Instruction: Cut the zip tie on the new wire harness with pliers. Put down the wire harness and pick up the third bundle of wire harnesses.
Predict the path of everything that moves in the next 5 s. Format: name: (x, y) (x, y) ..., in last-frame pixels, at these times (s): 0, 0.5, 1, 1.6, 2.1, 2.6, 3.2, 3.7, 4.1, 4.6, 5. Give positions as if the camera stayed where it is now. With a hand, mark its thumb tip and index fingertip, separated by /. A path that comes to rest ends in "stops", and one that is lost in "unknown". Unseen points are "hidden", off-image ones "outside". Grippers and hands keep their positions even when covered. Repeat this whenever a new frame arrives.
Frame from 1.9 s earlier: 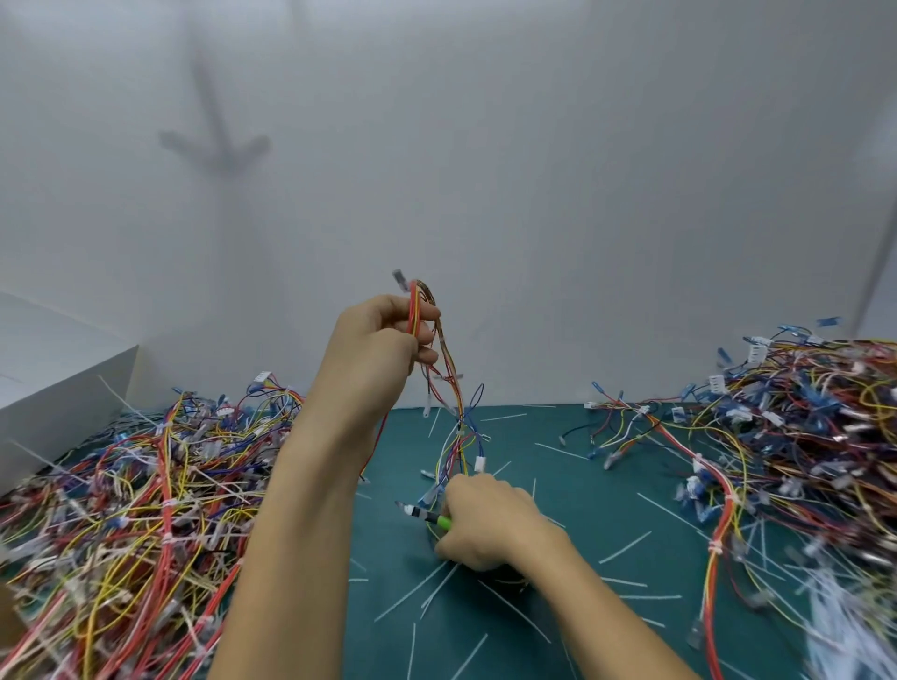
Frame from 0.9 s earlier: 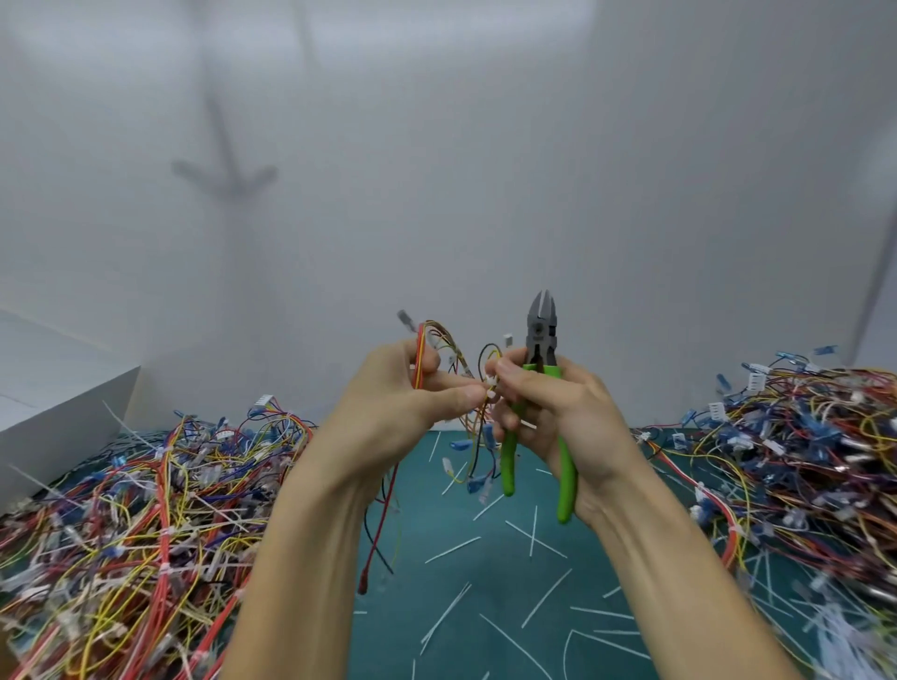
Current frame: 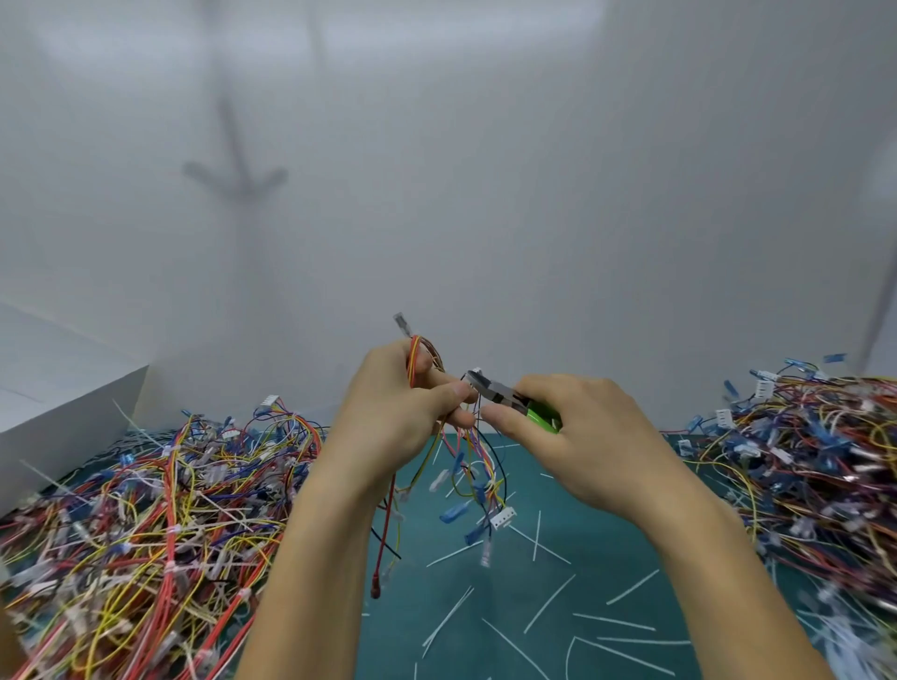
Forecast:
green-handled cutting pliers: (530, 409) (535, 416) (534, 417) (541, 418) (543, 420) (545, 422) (566, 433) (583, 409) (590, 383) (516, 444) (575, 434)
multicolored wire harness: (442, 407) (447, 406) (447, 405) (449, 406) (451, 408) (452, 408) (452, 401) (512, 383) (535, 442) (448, 440) (416, 413)
left hand: (461, 390)/(433, 383) (458, 397)/(421, 382) (458, 400)/(417, 382) (458, 403)/(421, 383) (457, 406)/(422, 385) (455, 406)/(423, 387) (458, 399)/(416, 381) (528, 448)/(504, 442) (479, 340)/(487, 439) (437, 355)/(446, 351) (419, 370)/(414, 308)
right hand: (486, 406)/(543, 431) (490, 414)/(551, 434) (489, 413)/(549, 433) (489, 415)/(551, 429) (484, 417)/(559, 433) (482, 420)/(545, 431) (508, 353)/(515, 421) (545, 339)/(539, 378) (524, 382)/(539, 372) (477, 472)/(472, 473) (549, 428)/(578, 465)

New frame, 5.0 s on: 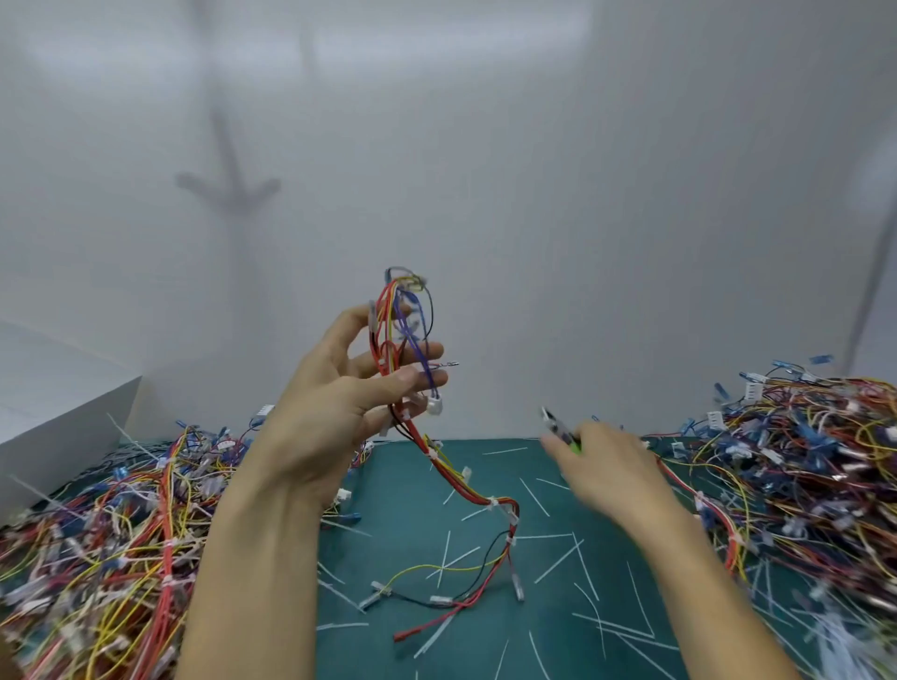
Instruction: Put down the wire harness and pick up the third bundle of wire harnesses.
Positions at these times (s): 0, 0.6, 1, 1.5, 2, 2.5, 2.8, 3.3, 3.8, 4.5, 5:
green-handled cutting pliers: (570, 439) (620, 543) (596, 546) stops
multicolored wire harness: (413, 421) (425, 423) (452, 427) (577, 400) (612, 374) (611, 373) (609, 367) (585, 385) (505, 376) (537, 381) (583, 384)
left hand: (416, 378)/(410, 317) (437, 382)/(431, 310) (469, 424)/(463, 350) (548, 427)/(538, 382) (465, 343)/(476, 360) (468, 322)/(483, 342) (581, 442)/(541, 404) (594, 430)/(574, 409) (492, 338)/(492, 337) (446, 277)/(501, 307) (540, 507)/(535, 522)
right hand: (544, 433)/(574, 469) (534, 511)/(562, 497) (554, 353)/(529, 370) (563, 328)/(561, 330) (623, 299)/(591, 296) (613, 300)/(586, 300) (620, 286)/(593, 286) (593, 307)/(589, 306) (561, 334)/(529, 331) (515, 354)/(506, 350) (601, 310)/(583, 303)

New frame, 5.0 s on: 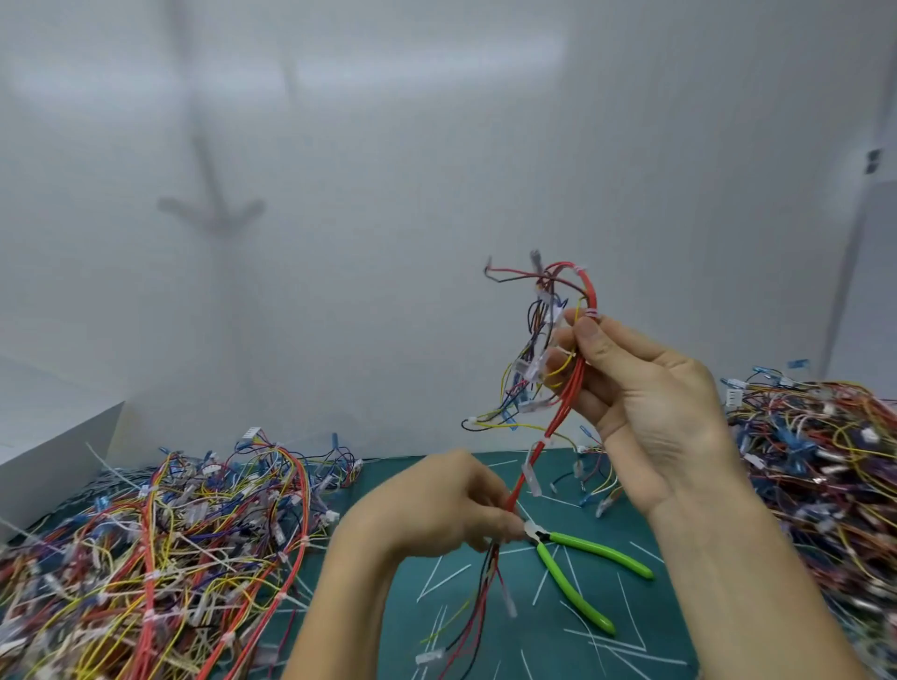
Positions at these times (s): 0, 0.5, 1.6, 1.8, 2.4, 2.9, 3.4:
multicolored wire harness: (563, 400) (566, 365) (546, 403) (575, 380) (586, 383) (602, 393) (529, 367)
left hand: (526, 524)/(522, 539) (462, 399)/(491, 411) (545, 428)/(565, 421) (565, 414)/(558, 403) (579, 569)/(587, 532) (536, 572)/(534, 543) (397, 403)/(420, 421)
right hand: (576, 329)/(560, 321) (629, 306)/(612, 295) (523, 341)/(502, 361) (567, 320)/(545, 306) (612, 286)/(588, 263) (650, 288)/(627, 267) (598, 317)/(577, 303)

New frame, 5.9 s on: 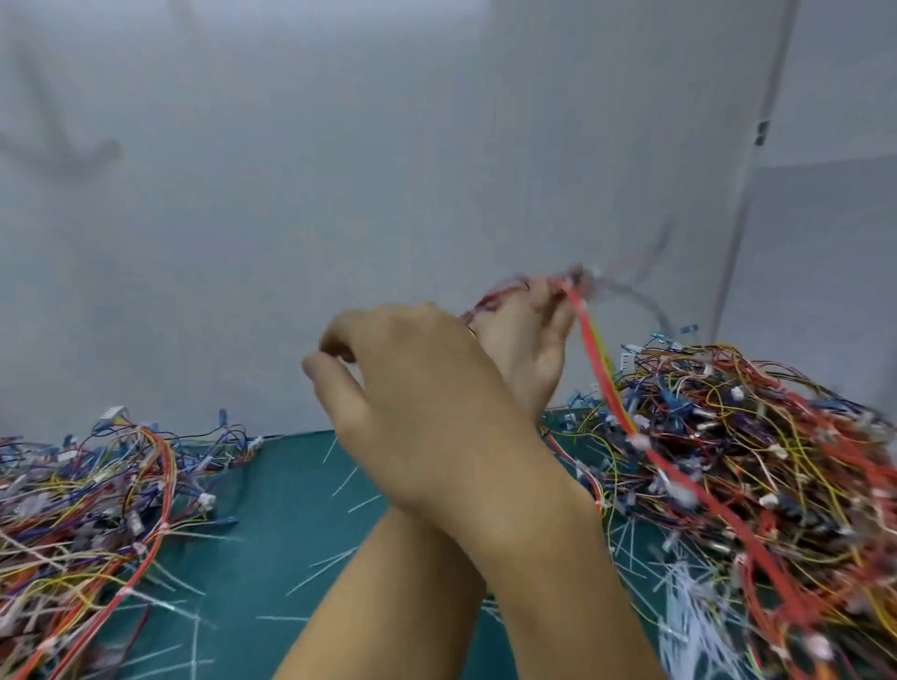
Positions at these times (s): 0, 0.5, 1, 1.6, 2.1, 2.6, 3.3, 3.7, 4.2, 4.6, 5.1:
multicolored wire harness: (163, 527) (163, 527) (163, 527) (138, 542) (81, 466) (166, 473) (346, 454) (339, 482) (390, 430) (434, 394) (457, 389)
multicolored wire harness: hidden hidden hidden hidden hidden outside (95, 586) (86, 572) (87, 565) (4, 550) (4, 550)
right hand: (305, 352)/(330, 390) (301, 364)/(308, 397) (329, 368)/(331, 390) (326, 366)/(332, 388) (322, 362)/(331, 388) (345, 276)/(295, 332) (354, 355)/(326, 375) (314, 390)/(312, 436) (404, 313)/(396, 354) (499, 273)/(470, 292) (529, 268)/(501, 272)

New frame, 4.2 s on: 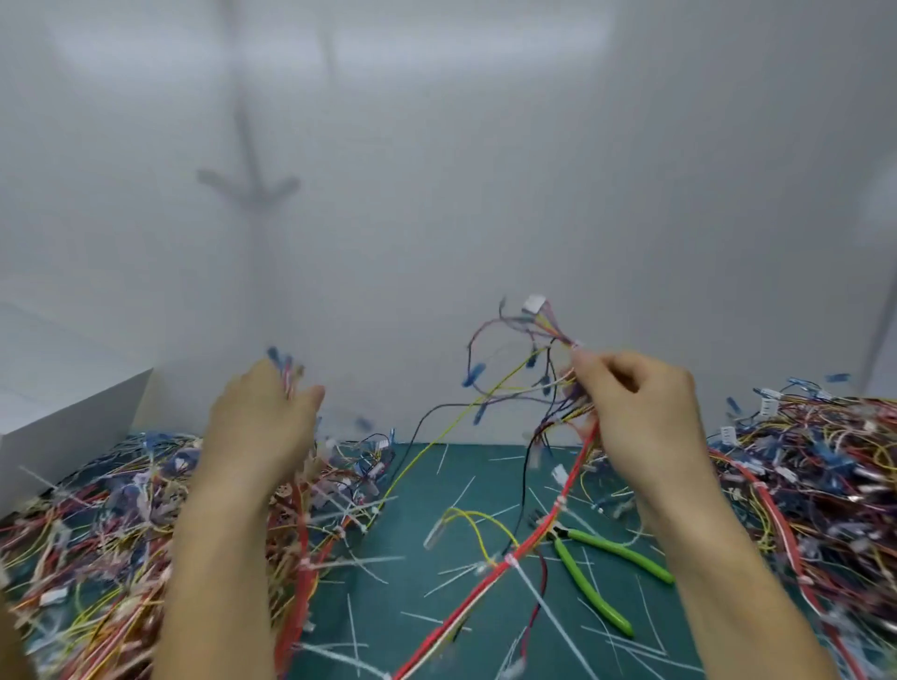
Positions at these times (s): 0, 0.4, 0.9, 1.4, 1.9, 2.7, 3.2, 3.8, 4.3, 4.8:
multicolored wire harness: (580, 456) (644, 428) (653, 424) (603, 379) (556, 327) (619, 334) (641, 338) (621, 355) (565, 393) (572, 404)
multicolored wire harness: (303, 540) (321, 519) (321, 519) (321, 519) (321, 519) (321, 519) (321, 519) (290, 541) (235, 536) (286, 519)
left hand: (312, 383)/(296, 386) (474, 461)/(463, 476) (497, 382)/(491, 406) (530, 471)/(523, 454) (527, 351)/(537, 342) (410, 388)/(407, 373) (486, 428)/(490, 415) (377, 461)/(384, 448) (348, 428)/(389, 440) (490, 293)/(522, 309)
right hand: (574, 345)/(562, 382) (681, 314)/(653, 330) (714, 311)/(690, 314) (658, 319)/(661, 279) (574, 332)/(591, 291) (600, 345)/(604, 315) (623, 348)/(616, 340) (592, 356)/(587, 354) (547, 391)/(538, 349) (579, 327)/(565, 332)

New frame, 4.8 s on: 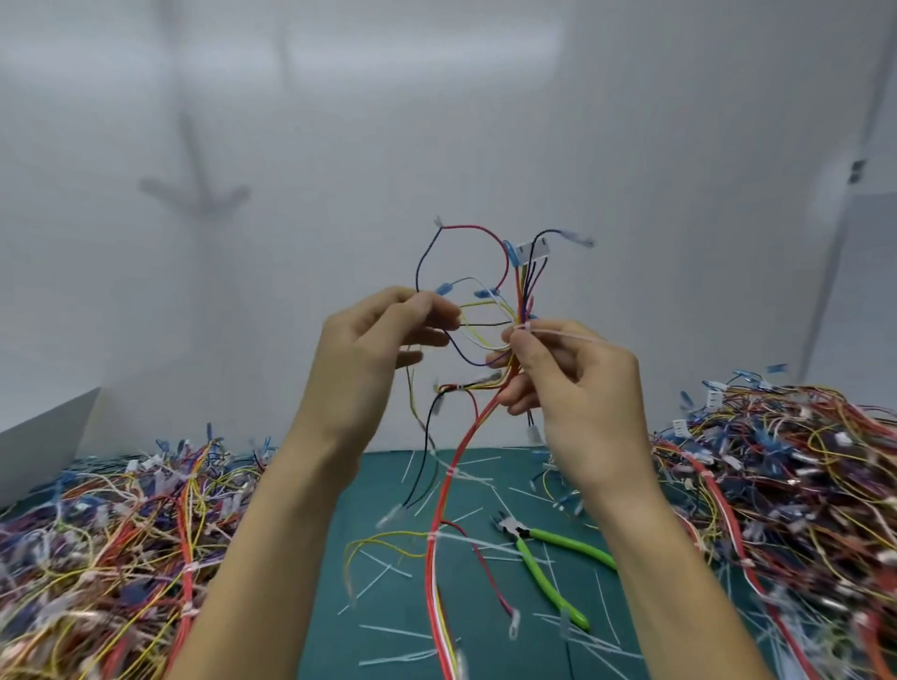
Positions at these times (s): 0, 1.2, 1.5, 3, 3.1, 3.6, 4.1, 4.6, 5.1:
multicolored wire harness: (491, 407) (495, 396) (521, 393) (539, 389) (537, 390) (514, 394) (498, 400) (475, 385) (495, 385)
left hand: (425, 299)/(459, 315) (477, 347)/(479, 345) (427, 348)/(427, 354) (402, 372)/(429, 387) (403, 373)/(426, 388) (400, 326)/(392, 320) (477, 400)/(472, 387) (452, 361)/(448, 340) (439, 355)/(433, 350)
right hand: (518, 330)/(504, 335) (490, 339)/(485, 333) (533, 328)/(534, 322) (560, 322)/(559, 318) (558, 322)/(556, 318) (521, 335)/(521, 331) (502, 342)/(498, 338) (469, 389)/(461, 384) (502, 359)/(496, 354)

